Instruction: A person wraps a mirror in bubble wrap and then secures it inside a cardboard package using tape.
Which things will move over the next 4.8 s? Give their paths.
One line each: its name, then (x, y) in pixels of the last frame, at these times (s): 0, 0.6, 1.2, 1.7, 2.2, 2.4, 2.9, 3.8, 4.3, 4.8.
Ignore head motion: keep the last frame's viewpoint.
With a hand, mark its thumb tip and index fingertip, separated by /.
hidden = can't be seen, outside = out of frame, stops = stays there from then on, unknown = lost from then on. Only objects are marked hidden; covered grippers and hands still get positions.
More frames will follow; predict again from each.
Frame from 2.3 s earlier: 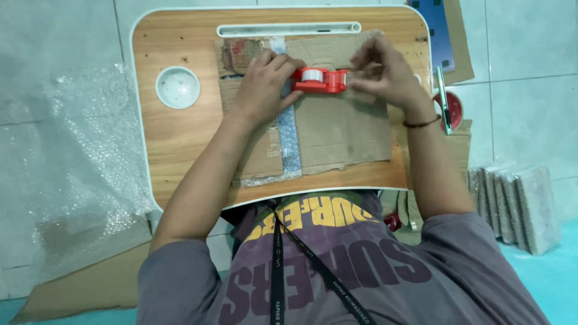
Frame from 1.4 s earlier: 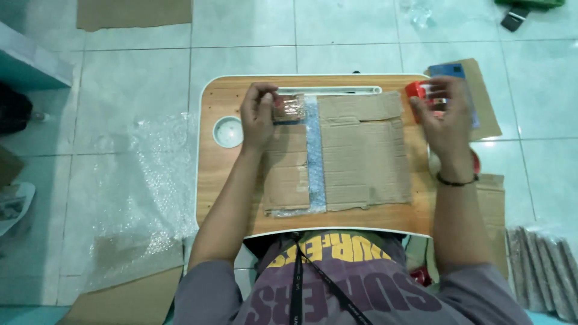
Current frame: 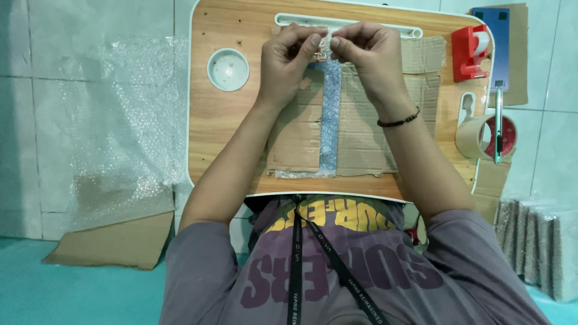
printed cardboard package: (350, 108) (350, 108) (350, 108) (350, 108) (350, 108) (350, 108) (350, 108) (359, 116) (318, 114) (306, 108)
left hand: (318, 38)/(326, 34) (310, 55)/(310, 39) (305, 55)/(308, 35) (305, 55)/(308, 35) (305, 56)/(308, 35) (305, 55)/(308, 34) (305, 56)/(308, 37) (322, 122)/(319, 92) (327, 139)/(317, 115) (299, 136)/(283, 107)
right hand: (334, 42)/(335, 37) (333, 36)/(342, 41) (324, 42)/(333, 43) (320, 48)/(338, 48) (320, 51)/(339, 47) (320, 52)/(346, 42) (345, 49)/(346, 38) (434, 143)/(474, 92) (415, 105)/(405, 80) (355, 102)/(357, 45)

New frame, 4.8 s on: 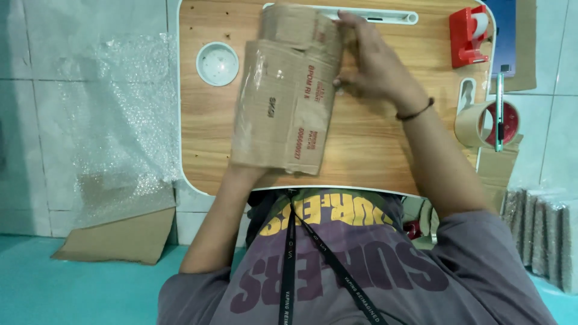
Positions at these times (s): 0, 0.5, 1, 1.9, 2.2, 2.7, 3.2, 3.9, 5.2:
printed cardboard package: (289, 93) (307, 80) (298, 76) (316, 84) (308, 91) (306, 80) (302, 81) (309, 80) (323, 81)
left hand: (283, 122)/(265, 93) (252, 97)/(258, 94) (259, 98)/(237, 73) (262, 102)/(254, 92) (263, 120)/(254, 103) (260, 97)/(233, 87) (265, 87)/(233, 69) (290, 80)/(238, 44) (287, 58)/(286, 44)
right hand: (341, 85)/(338, 24) (356, 100)/(378, 39) (351, 105)/(366, 29) (375, 107)/(383, 85) (362, 130)/(368, 112) (349, 127)/(363, 109) (349, 120)/(356, 73) (306, 141)/(342, 61) (303, 141)/(300, 58)

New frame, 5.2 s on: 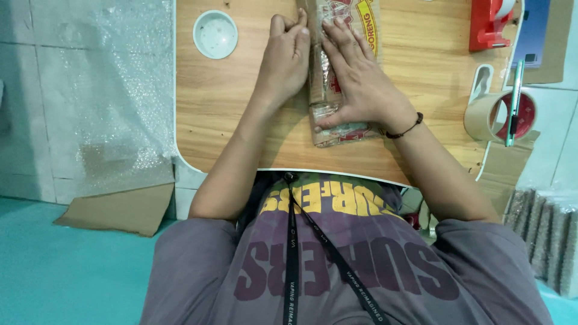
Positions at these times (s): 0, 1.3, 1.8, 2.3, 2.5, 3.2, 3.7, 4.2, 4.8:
printed cardboard package: (343, 61) (346, 72) (347, 72) (348, 71) (347, 73) (352, 72) (382, 54) (400, 80) (382, 62)
left hand: (307, 32)/(306, 16) (320, 91)/(315, 19) unknown
right hand: (317, 126)/(322, 33) (322, 119)/(326, 72) (314, 118)/(325, 74) (321, 116)/(330, 76) (326, 119)/(332, 78) (330, 122)/(333, 81) (294, 87)/(326, 56) (380, 107)/(384, 64) (494, 115)/(530, 112)

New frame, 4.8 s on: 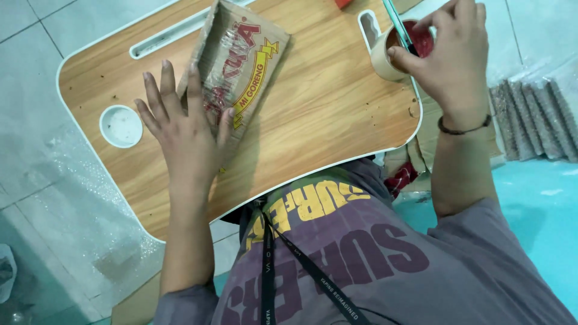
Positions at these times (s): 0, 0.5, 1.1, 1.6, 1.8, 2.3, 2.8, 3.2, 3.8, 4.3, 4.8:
printed cardboard package: (230, 79) (234, 76) (5, 277) stops
teal utility knife: (400, 27) (348, 92) (345, 131) stops
wide tape roll with red core: (402, 51) (402, 51) (380, 68) outside outside (158, 28) outside (231, 23) (225, 34) (231, 37) (245, 44)
left hand: (233, 108)/(193, 70) (265, 132)/(257, 106) (307, 127)/(280, 72) (301, 82)/outside (223, 66)/outside (223, 129)/outside (162, 79)/(23, 27) (221, 96)/(124, 67) (225, 81)/(147, 66) (242, 97)/(155, 75) (291, 112)/(126, 35)
right hand: (392, 51)/(421, 31) (354, 104)/(368, 93) (372, 107)/(405, 20) (281, 78)/outside (219, 46)/outside (207, 112)/outside (192, 99)/outside outside outside outside outside

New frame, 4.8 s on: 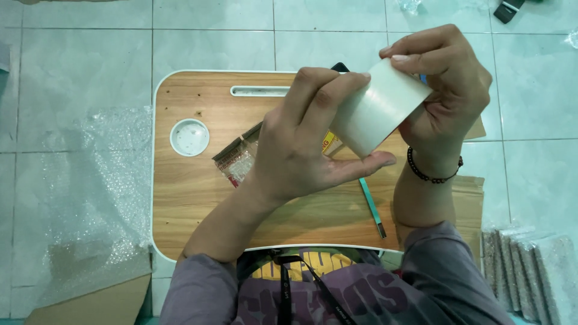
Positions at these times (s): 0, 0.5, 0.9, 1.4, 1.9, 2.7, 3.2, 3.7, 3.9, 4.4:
wide tape roll with red core: (379, 107) (379, 115) (382, 117) (380, 117) (376, 117) (378, 116) (381, 115) (383, 119) (383, 121) (384, 116)
left hand: (394, 150)/(363, 78) (386, 152)/(363, 96) (387, 153)/(354, 106) (386, 155)/(355, 99) (386, 157)/(356, 92) (389, 158)/(353, 94) (396, 173)/(353, 97) (352, 121)/(355, 99) (347, 119)/(350, 108) (346, 114)/(345, 106)
right hand: (383, 71)/(400, 66) (378, 77)/(394, 83) (378, 82)/(398, 85) (380, 80)/(395, 86) (377, 82)/(391, 85) (380, 81)/(393, 85) (379, 79)/(390, 81) (380, 82)/(389, 88) (380, 86)/(388, 90) (387, 80)/(387, 82)

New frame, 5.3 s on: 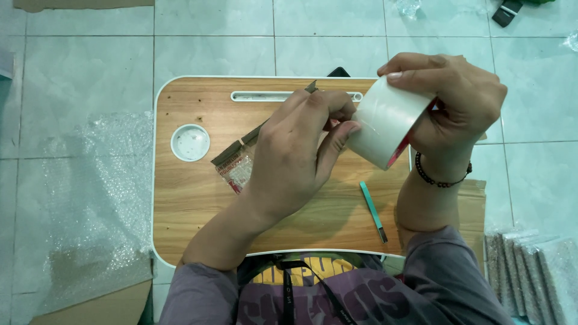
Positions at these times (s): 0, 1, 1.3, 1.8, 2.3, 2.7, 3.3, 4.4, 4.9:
wide tape roll with red core: (388, 121) (387, 119) (384, 123) (385, 120) (382, 119) (384, 119) (380, 112) (346, 116) (329, 110)
left hand: (357, 123)/(350, 104) (352, 121)/(350, 115) (349, 119)/(351, 109) (347, 118)/(345, 108) (347, 116)/(345, 109) (354, 121)/(346, 104) (350, 106)/(344, 99) (336, 99)/(330, 93) (305, 85)/(296, 84)
right hand: (380, 87)/(393, 84) (385, 83)/(393, 84) (390, 87)/(391, 88) (388, 88)/(382, 88) (392, 90)/(383, 87) (386, 85)/(382, 86) (382, 72)/(381, 69) (366, 98)/(345, 74) (328, 141)/(339, 64)

